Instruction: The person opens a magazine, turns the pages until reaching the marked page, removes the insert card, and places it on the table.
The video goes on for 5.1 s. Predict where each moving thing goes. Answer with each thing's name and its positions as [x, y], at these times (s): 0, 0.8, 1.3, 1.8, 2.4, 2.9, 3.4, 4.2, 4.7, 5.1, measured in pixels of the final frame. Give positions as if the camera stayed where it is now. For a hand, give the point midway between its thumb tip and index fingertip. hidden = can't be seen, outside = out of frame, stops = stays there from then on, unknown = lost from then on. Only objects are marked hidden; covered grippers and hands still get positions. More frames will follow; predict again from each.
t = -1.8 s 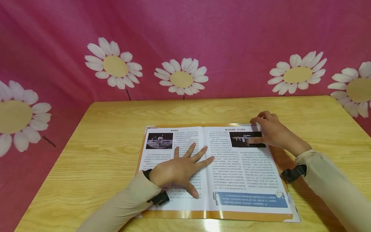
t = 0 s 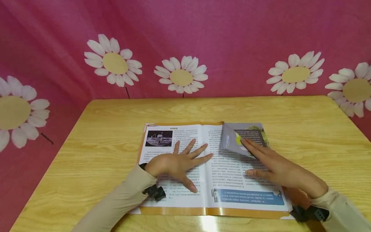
left hand: [206, 170] [206, 170] [206, 169] [207, 167] [206, 141] [203, 134] [193, 139] [171, 147] [174, 163] [165, 182]
right hand: [244, 153] [255, 142] [257, 142] [248, 149] [240, 170] [220, 178] [198, 179] [223, 166] [226, 160] [224, 154]

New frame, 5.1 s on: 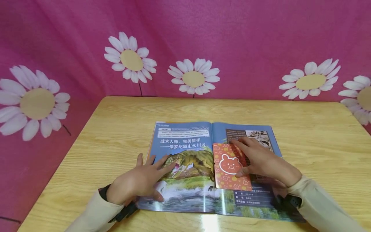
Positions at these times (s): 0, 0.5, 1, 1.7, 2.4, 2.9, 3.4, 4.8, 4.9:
orange bear card: [231, 166] [231, 167] [233, 177] [237, 176] [247, 175] [255, 173] [264, 173] [283, 173] [286, 173]
left hand: [174, 179] [197, 203] [196, 184] [198, 185] unknown
right hand: [233, 155] [231, 152] [233, 147] [233, 147] [244, 144] [251, 142] [260, 142] [280, 143] [283, 145]

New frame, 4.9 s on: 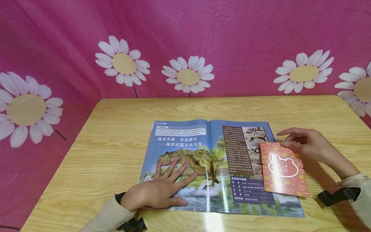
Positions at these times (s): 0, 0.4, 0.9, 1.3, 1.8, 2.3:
orange bear card: [283, 168] [294, 168] [305, 165] [309, 163] stops
right hand: [280, 140] [289, 141] [296, 139] stops

